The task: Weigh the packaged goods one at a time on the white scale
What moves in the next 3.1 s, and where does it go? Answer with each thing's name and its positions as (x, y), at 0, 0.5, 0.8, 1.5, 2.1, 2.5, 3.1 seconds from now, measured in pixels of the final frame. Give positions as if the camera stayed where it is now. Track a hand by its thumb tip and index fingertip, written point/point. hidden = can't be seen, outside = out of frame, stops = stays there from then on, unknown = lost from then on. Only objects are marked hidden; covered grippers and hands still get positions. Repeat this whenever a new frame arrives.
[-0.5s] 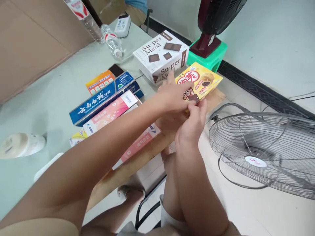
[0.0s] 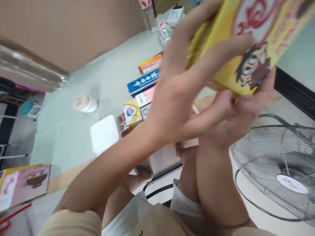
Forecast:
yellow cream puff box: (251, 39) (70, 145) (88, 144) (47, 163) (49, 183) (45, 184) (45, 184)
left hand: (220, 92)/(240, 55) (63, 171)/(75, 157) (74, 159)/(79, 152) (34, 183)/(51, 164) outside outside (23, 197)/(53, 197)
right hand: (246, 87)/(249, 49) (91, 164)/(91, 139) (101, 163)/(106, 138) (69, 172)/(75, 153) (48, 193)/(67, 169) (52, 192)/(66, 176) (44, 189)/(63, 188)

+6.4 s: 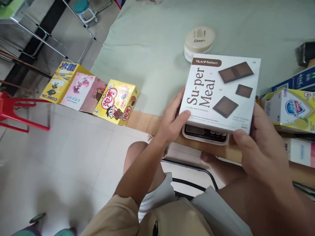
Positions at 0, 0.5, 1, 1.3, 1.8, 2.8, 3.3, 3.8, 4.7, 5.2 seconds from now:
white Super Meal box: (221, 94) (152, 96) (115, 47) (106, 43) (102, 55) (96, 58) stops
blue toothpaste box: (293, 82) (293, 82) (293, 82) (293, 82) (293, 82) (293, 82) (293, 82) (293, 82) outside (212, 98)
left hand: (188, 110)/(192, 90) (112, 113)/(127, 92) (29, 118)/(42, 104) (57, 115)/(51, 114) (55, 107)/(49, 100) (40, 128)/(24, 129) unknown
right hand: (229, 128)/(237, 94) (169, 132)/(186, 117) (159, 79)/(166, 55) (125, 33)/(122, 27) (110, 39)/(111, 44) (96, 6)/(97, 21) unknown

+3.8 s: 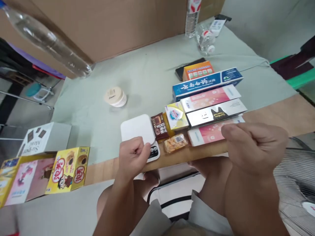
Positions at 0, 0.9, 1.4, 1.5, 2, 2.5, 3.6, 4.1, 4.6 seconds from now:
blue toothpaste box: (207, 83) (205, 61) (131, 136) (132, 137) (132, 145) (124, 156) (82, 145) (78, 144) (78, 144)
left hand: (145, 141)/(134, 156) (174, 95)/(162, 77) (130, 155)/(124, 154) (129, 157)/(125, 152) (109, 160)/(124, 149) (73, 172)/(89, 169) (39, 190)/(51, 198) (44, 194)/(56, 203) (107, 164)/(98, 181)
right hand: (220, 128)/(249, 150) (229, 115)/(230, 122) (129, 162)/(134, 138) (128, 161)/(136, 138) (124, 160)/(137, 136) (112, 167)/(115, 147) (78, 152)/(83, 148) unknown

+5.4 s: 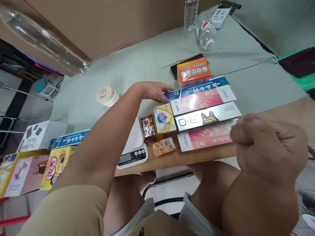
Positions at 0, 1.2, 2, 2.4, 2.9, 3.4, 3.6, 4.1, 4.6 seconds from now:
blue toothpaste box: (198, 88) (182, 68) (127, 135) (119, 140) (119, 140) (121, 144) (114, 147) (71, 124) (81, 129)
left hand: (170, 104)/(176, 99) (137, 124)/(128, 102) (109, 164)/(109, 152) (66, 175)/(73, 153) (79, 149)/(88, 154) (58, 159)/(74, 165) (47, 161)/(66, 164) (36, 173)/(44, 152) (82, 152)/(75, 144)
right hand: (240, 118)/(264, 150) (207, 124)/(209, 106) (121, 167)/(123, 147) (124, 166)/(127, 150) (124, 152)/(115, 146) (121, 147)/(116, 137) (112, 150)/(108, 140) (70, 133)/(70, 121) (73, 132)/(78, 130)

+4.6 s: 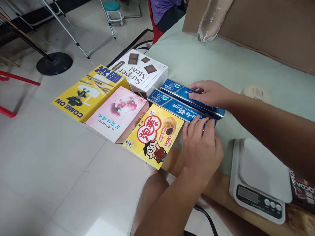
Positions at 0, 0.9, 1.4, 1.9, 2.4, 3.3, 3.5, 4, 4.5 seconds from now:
blue toothpaste box: (192, 97) (188, 92) stops
silver and black R&O toothpaste box: outside outside outside outside outside outside (304, 176) (306, 183) (248, 179)
left hand: (211, 135)/(217, 122) (237, 142)/(239, 143) (277, 164)/(271, 160) outside outside outside (302, 191)/(299, 176) (309, 206)/(282, 177) (252, 204)/(260, 209)
right hand: (187, 95)/(185, 94) (301, 179)/(291, 179) outside outside outside unknown

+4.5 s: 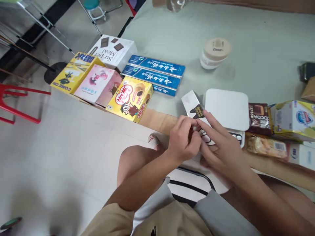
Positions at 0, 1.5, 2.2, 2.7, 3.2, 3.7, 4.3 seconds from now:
silver and black R&O toothpaste box: (198, 117) (152, 105) stops
pink toothpaste box: outside outside outside outside outside (232, 107) (229, 108)
left hand: (195, 130)/(198, 131) (119, 94)/(120, 117) outside outside outside (229, 117)/(225, 108) (208, 105)/(204, 120)
right hand: (199, 137)/(194, 119) (164, 141)/(162, 128) outside outside outside (239, 118)/(245, 100) (208, 132)/(214, 111)

